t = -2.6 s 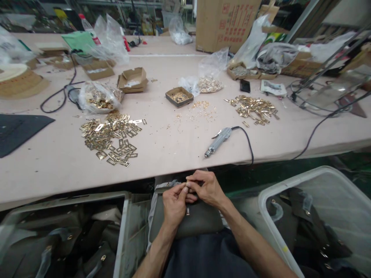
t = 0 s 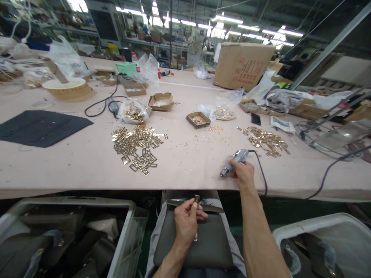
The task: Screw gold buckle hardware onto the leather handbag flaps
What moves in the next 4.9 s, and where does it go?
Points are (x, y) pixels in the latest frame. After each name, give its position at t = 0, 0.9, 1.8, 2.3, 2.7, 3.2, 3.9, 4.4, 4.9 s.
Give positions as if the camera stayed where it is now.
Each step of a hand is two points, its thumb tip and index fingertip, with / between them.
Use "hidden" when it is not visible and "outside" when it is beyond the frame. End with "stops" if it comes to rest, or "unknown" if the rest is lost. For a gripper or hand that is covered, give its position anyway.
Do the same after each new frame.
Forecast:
grey electric screwdriver: (235, 162) hidden (222, 156) (223, 156) (223, 156) (223, 155) stops

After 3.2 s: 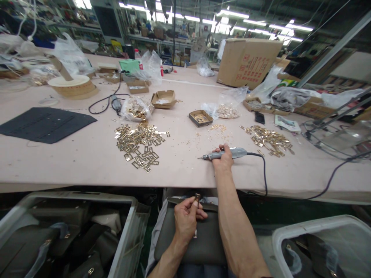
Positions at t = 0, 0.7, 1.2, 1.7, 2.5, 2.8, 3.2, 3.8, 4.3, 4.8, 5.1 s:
grey electric screwdriver: (225, 154) (226, 154) (226, 152) (226, 152) (230, 153) (232, 171) (228, 176) (223, 181) (219, 184) (237, 181) (238, 155)
left hand: (199, 200)/(201, 204) (200, 199)/(201, 201) (198, 197)/(200, 199) (198, 198)/(199, 200) (199, 195)/(200, 200) (199, 195)/(201, 199) (199, 194)/(201, 197) (200, 193)/(202, 198) (199, 195)/(201, 200) (200, 194)/(203, 198) (203, 198)/(200, 190)
right hand: (226, 143)/(226, 148) (226, 145)/(227, 148) (225, 145)/(228, 149) (226, 145)/(229, 149) (228, 147)/(231, 150) (224, 162)/(228, 164) (218, 167)/(221, 168) (208, 175)/(210, 175) (197, 187)/(200, 188) (214, 185)/(214, 181) (234, 146)/(235, 149)

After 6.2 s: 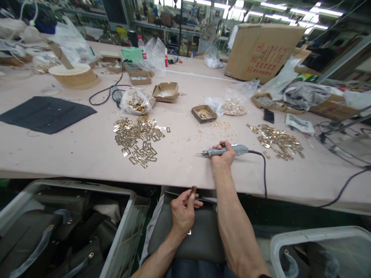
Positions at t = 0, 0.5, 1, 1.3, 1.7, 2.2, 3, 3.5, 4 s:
grey electric screwdriver: (225, 151) (224, 151) (224, 151) (224, 151) (225, 152) (225, 152) (237, 185) (230, 193) (227, 220)
right hand: (226, 141)/(226, 144) (223, 141)/(225, 144) (223, 141)/(225, 144) (223, 142)/(225, 145) (224, 142)/(225, 146) (224, 142)/(226, 146) (229, 175)/(232, 176) (218, 184)/(219, 184) (199, 208)/(198, 204)

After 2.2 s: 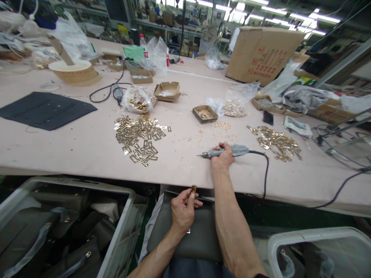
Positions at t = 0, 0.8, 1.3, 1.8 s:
grey electric screwdriver: (225, 152) (238, 184) (232, 192) (229, 218)
right hand: (225, 142)/(226, 146) (231, 174)/(234, 175) (220, 183)/(220, 183) (201, 206)/(200, 202)

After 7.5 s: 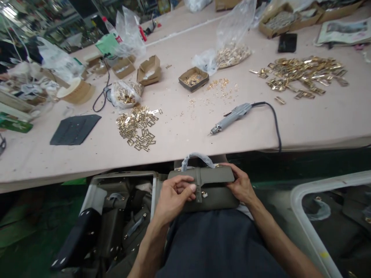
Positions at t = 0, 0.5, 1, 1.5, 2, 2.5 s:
left hand: (196, 186)/(193, 181) (201, 197)/(195, 184) (199, 190)/(198, 186) (200, 185)/(202, 188) (201, 190)/(203, 188) (198, 185)/(203, 180)

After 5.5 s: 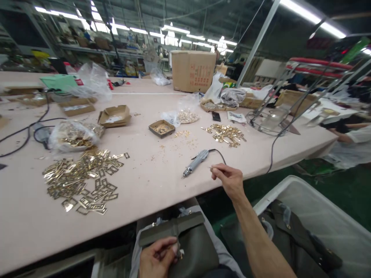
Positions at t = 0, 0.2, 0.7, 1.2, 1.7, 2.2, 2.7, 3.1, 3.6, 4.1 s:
olive leather handbag: (180, 246) (180, 251) (180, 250) (180, 251) (179, 254) (180, 254) (180, 253) (183, 254) stops
gold buckle plate: (212, 169) (190, 212) (182, 240) (179, 243) (178, 248) (180, 253) (177, 246) (180, 232) (183, 224) (182, 227)
left hand: (180, 244)/(177, 242) (182, 242)/(178, 239) (182, 243)/(180, 238) (181, 247)/(180, 239) (180, 249)/(179, 243) (180, 242)/(177, 237) (178, 238)/(177, 237) (183, 237)/(180, 225) (186, 228)/(185, 221) (186, 226)/(188, 226)
right hand: (215, 171)/(213, 168) (196, 211)/(194, 209) (186, 242)/(182, 232) (179, 239)/(179, 238) (177, 242)/(178, 241) (179, 244)/(177, 246) (185, 251)/(176, 252) (186, 231)/(180, 235) (188, 224)/(182, 223) (181, 223)/(183, 226)

